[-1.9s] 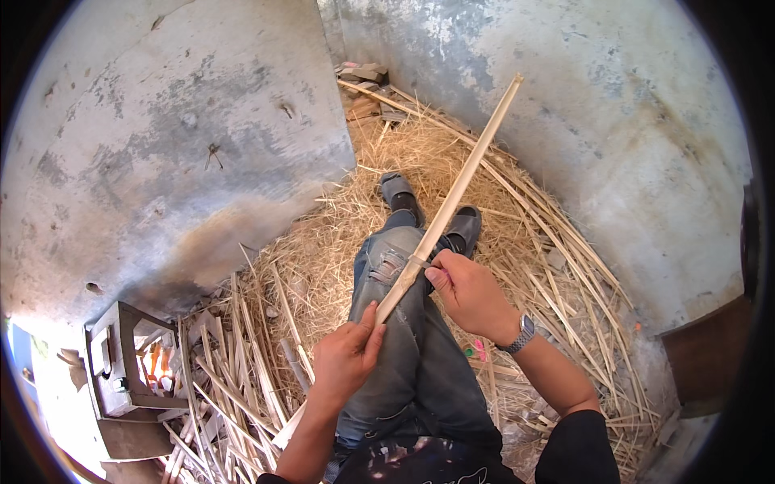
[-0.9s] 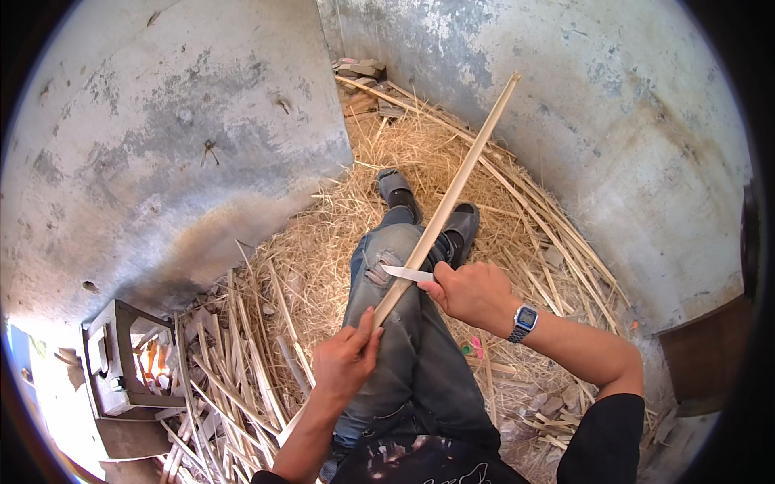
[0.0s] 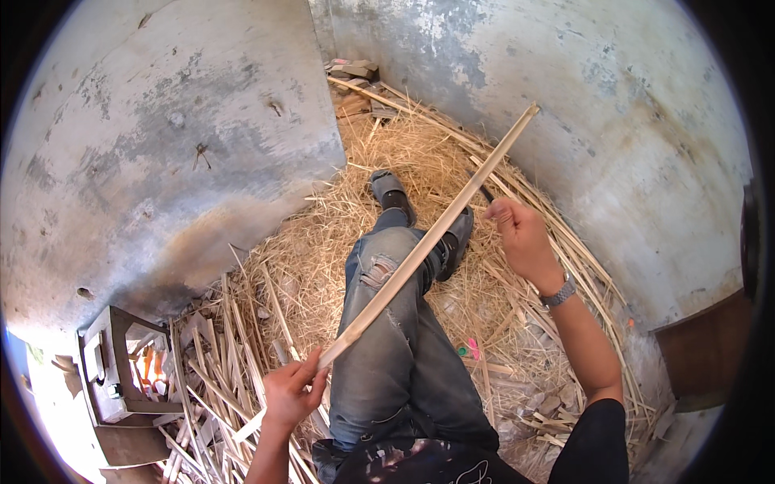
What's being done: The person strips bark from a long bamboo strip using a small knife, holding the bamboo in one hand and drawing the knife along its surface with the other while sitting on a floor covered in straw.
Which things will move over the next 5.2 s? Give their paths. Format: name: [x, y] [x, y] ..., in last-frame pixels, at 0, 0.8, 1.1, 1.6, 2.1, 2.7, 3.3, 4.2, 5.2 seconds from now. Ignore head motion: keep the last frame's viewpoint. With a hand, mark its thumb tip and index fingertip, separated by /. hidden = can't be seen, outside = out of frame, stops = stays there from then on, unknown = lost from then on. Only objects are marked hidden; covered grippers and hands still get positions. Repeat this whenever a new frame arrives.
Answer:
long bamboo strip: [412, 261] [498, 181] [470, 193] [431, 189] [424, 200] [415, 200] [413, 203] [411, 206] [423, 228]
small knife with pink handle: [489, 197] [518, 213] [497, 208] [424, 253] [406, 324] [403, 316] [428, 281] [412, 276] [415, 257]
left hand: [321, 370]/[316, 349] [267, 328]/[227, 290] [399, 330]/[397, 315] [371, 309]/[371, 319] [368, 306]/[368, 318] [368, 309]/[366, 317] [375, 318]/[377, 329] [379, 315]/[382, 322] [375, 343]/[381, 352]
right hand: [494, 205]/[492, 214] [484, 228]/[475, 234] [456, 215]/[445, 219] [417, 269]/[430, 285] [403, 334]/[427, 338] [402, 324]/[428, 326] [431, 294]/[456, 297] [408, 290]/[434, 291] [414, 263]/[436, 275]

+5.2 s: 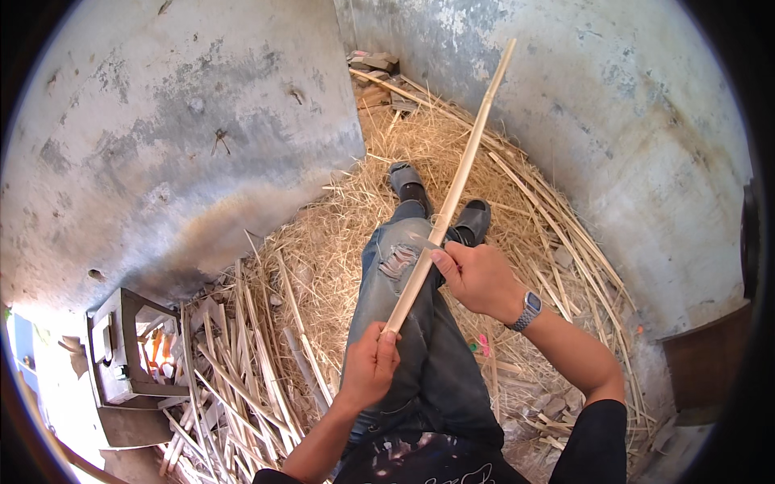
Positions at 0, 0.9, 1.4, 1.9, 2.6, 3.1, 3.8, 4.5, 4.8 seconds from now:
long bamboo strip: [443, 220] [420, 170] [432, 183] [435, 183] [436, 189] [429, 209] [427, 211] [435, 188] [440, 188]
small knife with pink handle: [434, 248] [412, 283] [433, 237] [424, 243] [416, 256] [439, 203] [493, 151] [445, 250] [439, 278]
left hand: [390, 333]/[395, 342] [396, 286]/[396, 297] [400, 289]/[401, 305] [401, 285]/[401, 301] [392, 299]/[395, 318] [378, 323]/[378, 339] [346, 365]/[345, 371] [389, 301]/[381, 304] [402, 287]/[390, 289]
right hand: [433, 254]/[454, 268] [414, 286]/[438, 292] [431, 253]/[454, 263] [425, 247]/[450, 258] [424, 250]/[449, 259] [438, 221]/[459, 235] [493, 149]/[503, 174] [456, 253]/[471, 266] [438, 285]/[461, 297]

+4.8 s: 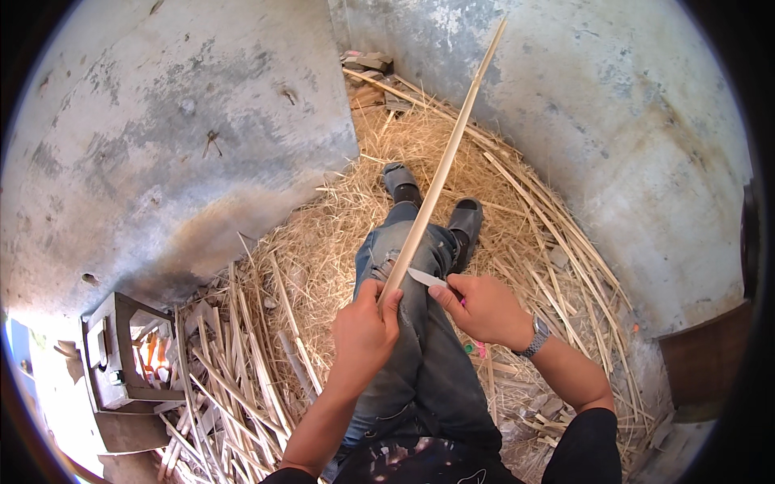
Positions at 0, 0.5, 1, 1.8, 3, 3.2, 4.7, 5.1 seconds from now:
long bamboo strip: [435, 190] [435, 196] [434, 187] [429, 182] [423, 202] [425, 205] [418, 224] [419, 228]
small knife with pink handle: [435, 282] [434, 269] [432, 269] [428, 276] [437, 249] [433, 259] [440, 242] [475, 180]
left hand: [397, 292]/[385, 294] [404, 275]/[390, 282] [400, 282]/[388, 285] [395, 291]/[385, 294] [375, 328]/[366, 299] [373, 336]/[363, 307] [340, 376]/[335, 352] [331, 389]/[326, 367]
right hand: [434, 289]/[457, 301] [432, 276]/[459, 296] [430, 277]/[456, 291] [427, 278]/[456, 289] [433, 259]/[459, 272] [432, 260]/[457, 271] [444, 232]/[467, 247] [462, 205]/[479, 227]

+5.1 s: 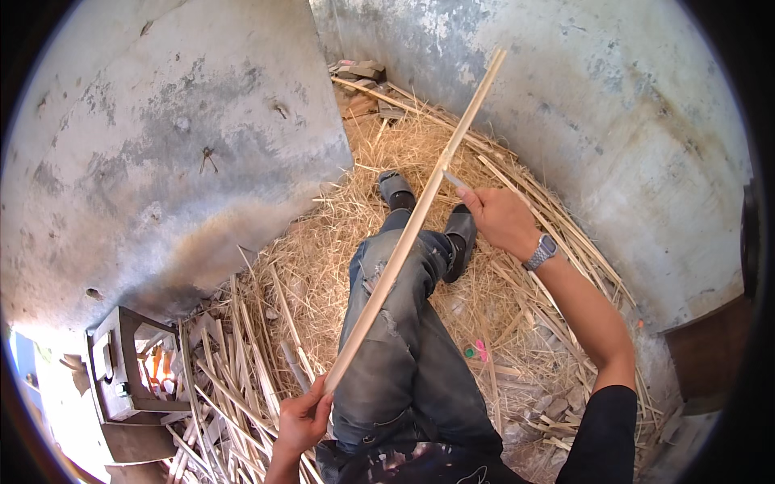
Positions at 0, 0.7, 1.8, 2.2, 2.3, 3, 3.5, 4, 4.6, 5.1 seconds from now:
long bamboo strip: [409, 236] [409, 235] [410, 238] [413, 238] [415, 237] [414, 238] [411, 237] [413, 236] [410, 231] [433, 235]
small knife with pink handle: [460, 185] [484, 165] [457, 181] [462, 186] [464, 191] [468, 189] [460, 190] [460, 192] [451, 196] [467, 213]
left hand: [328, 396]/[322, 375] [325, 399]/[321, 380] [324, 397]/[318, 376] [323, 395]/[317, 375] [322, 394]/[317, 375] [317, 390]/[311, 370] [317, 387]/[313, 369] [322, 387]/[317, 368] [326, 382]/[320, 364] [347, 378]/[343, 353]
right hand: [448, 211]/[468, 231] [474, 177]/[490, 195] [436, 204]/[456, 203] [457, 201]/[458, 197] [466, 203]/[462, 186] [468, 196]/[464, 178] [465, 203]/[463, 183] [461, 208]/[457, 189] [449, 215]/[447, 197] [466, 225]/[467, 209]

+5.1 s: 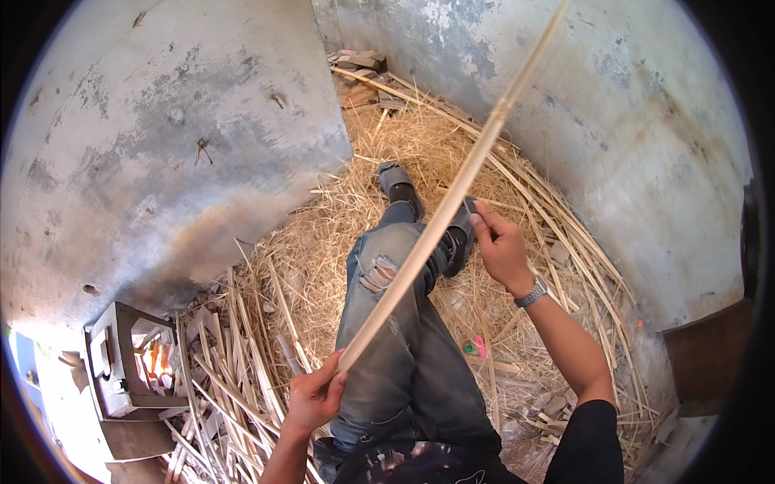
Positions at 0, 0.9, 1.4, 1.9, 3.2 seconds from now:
long bamboo strip: [436, 230] [421, 221] [418, 213] [419, 207] [422, 192]
small knife with pink handle: [472, 208] [449, 208] [426, 237] [429, 232] [411, 264]
left hand: [345, 377]/[342, 351] [335, 368]/[330, 346] [343, 360]/[336, 337] [354, 353]/[345, 328] [380, 309]/[369, 286]
right hand: [471, 221]/[472, 204] [459, 213]/[455, 192] [439, 236]/[433, 216] [441, 238]/[435, 218] [429, 268]/[419, 247]

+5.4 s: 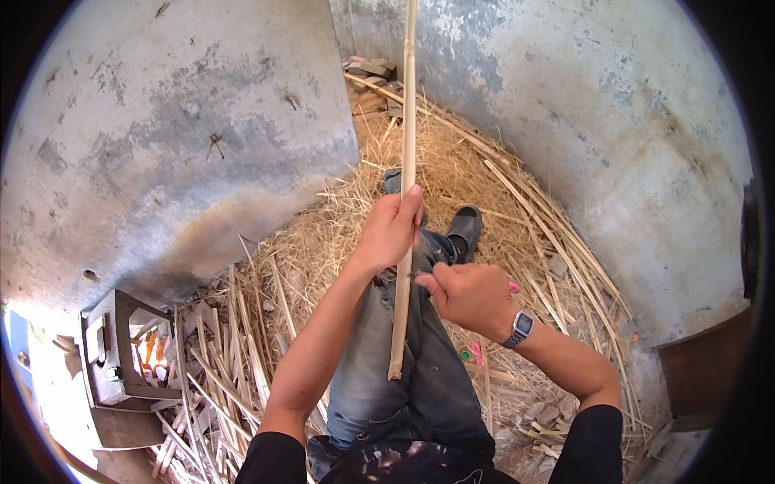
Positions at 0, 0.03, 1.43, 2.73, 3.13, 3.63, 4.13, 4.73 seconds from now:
long bamboo strip: [409, 169] [412, 170] [414, 167] [419, 179] [458, 207] [421, 235] [422, 245] [419, 242]
small knife with pink handle: [419, 276] [423, 269] [413, 288] [449, 290] [482, 244] [465, 217] [451, 223] [428, 250]
left hand: [417, 186]/[415, 226] [419, 187]/[417, 227] [419, 183]/[414, 224] [421, 199]/[436, 218] [447, 301]/[429, 237] [375, 337]/[372, 298] [363, 329]/[368, 292] [367, 328]/[369, 292]
right hand: [419, 281]/[448, 289] [421, 274]/[449, 283] [406, 302]/[436, 308] [430, 298]/[437, 283] [445, 242]/[446, 240] [468, 219]/[466, 232] [453, 227]/[462, 242] [431, 249]/[446, 261]

